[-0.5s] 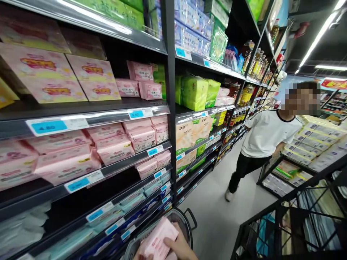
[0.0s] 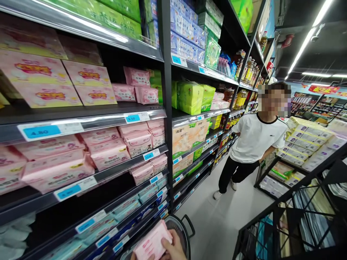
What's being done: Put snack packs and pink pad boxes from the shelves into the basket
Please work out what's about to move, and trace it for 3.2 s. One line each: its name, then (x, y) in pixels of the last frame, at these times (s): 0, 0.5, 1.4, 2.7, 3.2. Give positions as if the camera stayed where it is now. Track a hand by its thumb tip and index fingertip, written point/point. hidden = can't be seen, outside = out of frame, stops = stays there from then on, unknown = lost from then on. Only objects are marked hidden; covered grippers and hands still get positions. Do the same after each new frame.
pink pad pack: (153, 243) (157, 232) (149, 234) (144, 250) (139, 239)

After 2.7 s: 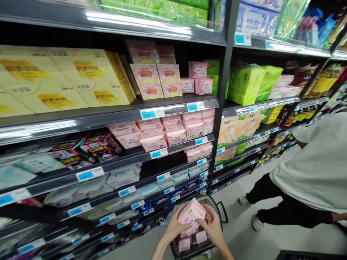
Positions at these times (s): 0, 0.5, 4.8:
pink pad pack: (191, 214) (188, 203) hidden
left hand: (191, 225)/(190, 204) (188, 217)/(186, 196) unknown
right hand: (198, 218)/(202, 206) (205, 211)/(205, 206) (210, 233)/(210, 236)

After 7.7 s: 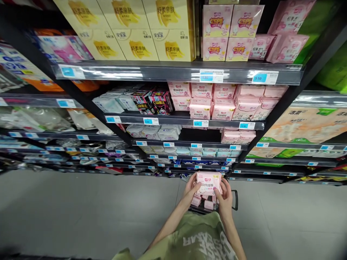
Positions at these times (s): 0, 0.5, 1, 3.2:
pink pad pack: (209, 183) (209, 187) (195, 194) (211, 133)
left hand: (200, 181)/(200, 172) (199, 180)/(203, 176) (202, 203)/(199, 194) (209, 137)/(209, 125)
right hand: (215, 188)/(221, 178) (212, 193)/(223, 182) (192, 207)/(185, 202) (227, 204)/(227, 200)

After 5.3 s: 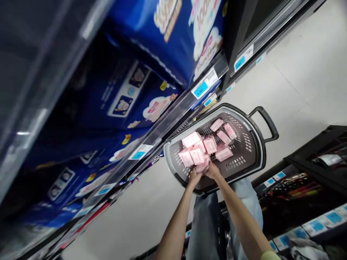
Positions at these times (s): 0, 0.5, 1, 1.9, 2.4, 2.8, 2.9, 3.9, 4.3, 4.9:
pink pad pack: (202, 165) (205, 250) hidden hidden hidden hidden hidden hidden hidden hidden
left hand: (203, 172)/(199, 165) (202, 246)/(197, 215) unknown
right hand: (206, 172)/(208, 161) outside/(214, 247) unknown

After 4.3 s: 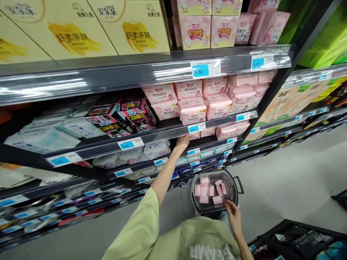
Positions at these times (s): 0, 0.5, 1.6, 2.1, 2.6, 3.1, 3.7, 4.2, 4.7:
pink pad pack: (204, 191) (204, 191) (203, 191) (209, 188) (221, 181) (195, 175) (199, 176) (180, 191) (182, 191)
left hand: (194, 136)/(193, 132) (192, 140)/(192, 135) (203, 197)/(206, 186) unknown

